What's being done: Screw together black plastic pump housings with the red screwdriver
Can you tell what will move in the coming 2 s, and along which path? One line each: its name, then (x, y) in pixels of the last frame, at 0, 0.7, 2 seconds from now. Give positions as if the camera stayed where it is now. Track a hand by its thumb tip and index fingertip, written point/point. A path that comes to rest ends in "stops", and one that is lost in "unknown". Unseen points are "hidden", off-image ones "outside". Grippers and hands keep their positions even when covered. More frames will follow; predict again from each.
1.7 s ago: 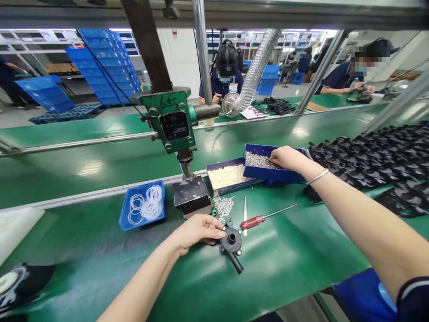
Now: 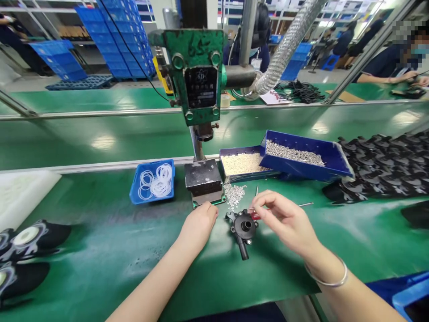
black plastic pump housing: (244, 227) (236, 232) (235, 235)
small silver screw: (252, 210) (230, 220) hidden
left hand: (215, 213)/(217, 220) (229, 229)/(231, 234) (238, 233)/(231, 235)
right hand: (258, 210)/(256, 212) (238, 223)/(235, 223) (230, 227)/(228, 229)

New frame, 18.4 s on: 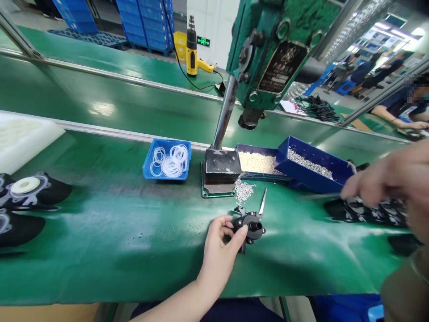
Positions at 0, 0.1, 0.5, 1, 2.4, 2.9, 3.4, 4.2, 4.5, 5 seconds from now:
black plastic pump housing: (250, 228) (250, 228) (250, 226) (258, 222) (248, 226) (242, 217) (241, 233) (246, 242) (243, 238) (241, 242)
red-handled screwdriver: hidden (320, 190) (271, 227) (288, 235) (274, 262) (274, 258) (343, 258) (326, 241) (306, 242) (313, 258)
left hand: (244, 231)/(232, 220) (248, 245)/(231, 214) (257, 246)/(252, 209) (269, 255)/(255, 202) (237, 206)/(244, 205) (235, 211)/(237, 192) (239, 224)/(245, 208) (249, 235)/(252, 218) (248, 235)/(249, 215) (248, 241)/(252, 220)

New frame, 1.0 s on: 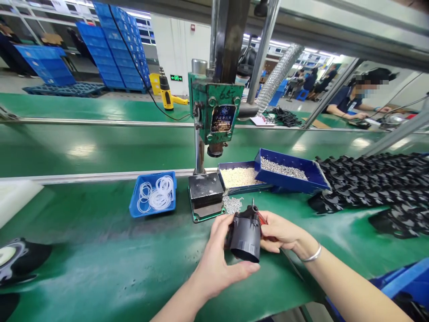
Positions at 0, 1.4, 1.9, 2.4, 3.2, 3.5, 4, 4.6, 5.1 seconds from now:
black plastic pump housing: (246, 236) (239, 243) (231, 235) (233, 252) (239, 260) (235, 256) stops
red-handled screwdriver: (275, 241) (269, 273) (266, 269) (318, 252) (308, 239) (295, 244) (306, 259) (312, 257) (311, 263)
left hand: (258, 267)/(240, 218) (223, 226)/(231, 223) (221, 232)/(222, 212) (228, 243)/(233, 225) (239, 252)/(241, 233) (239, 252)/(238, 231) (239, 258)/(240, 235) (234, 253)/(237, 231) (237, 257)/(239, 235)
right hand: (260, 231)/(246, 231) (245, 234)/(237, 246) (248, 241)/(236, 234) (313, 213)/(304, 219) (341, 218)/(336, 222) (316, 224)/(314, 233) (329, 255)/(330, 257) (341, 271)/(338, 261) (335, 257)/(318, 261)

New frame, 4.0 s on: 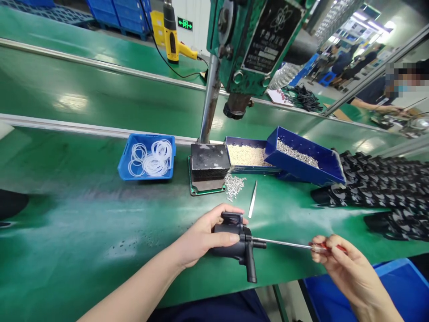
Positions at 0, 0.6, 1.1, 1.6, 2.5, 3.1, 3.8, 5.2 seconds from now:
black plastic pump housing: (233, 241) (231, 239) (232, 239) (234, 238) (235, 242) (236, 253) (233, 249) (234, 246)
red-handled screwdriver: (302, 246) (310, 246) (308, 252) (325, 258) (297, 245) (299, 245) (297, 242) (294, 234)
left hand: (240, 240)/(243, 216) (236, 235)/(240, 212) (238, 239)/(242, 216) (235, 234)/(237, 212) (244, 244)/(245, 221) (242, 258)/(249, 233) (240, 253)/(246, 229) (240, 247)/(243, 223)
right hand: (329, 247)/(327, 249) (339, 264)/(339, 255) (338, 251)/(316, 251) (352, 276)/(337, 252) (321, 235)/(315, 225) (315, 233)/(314, 226) (313, 228)/(308, 224) (313, 217)/(309, 208)

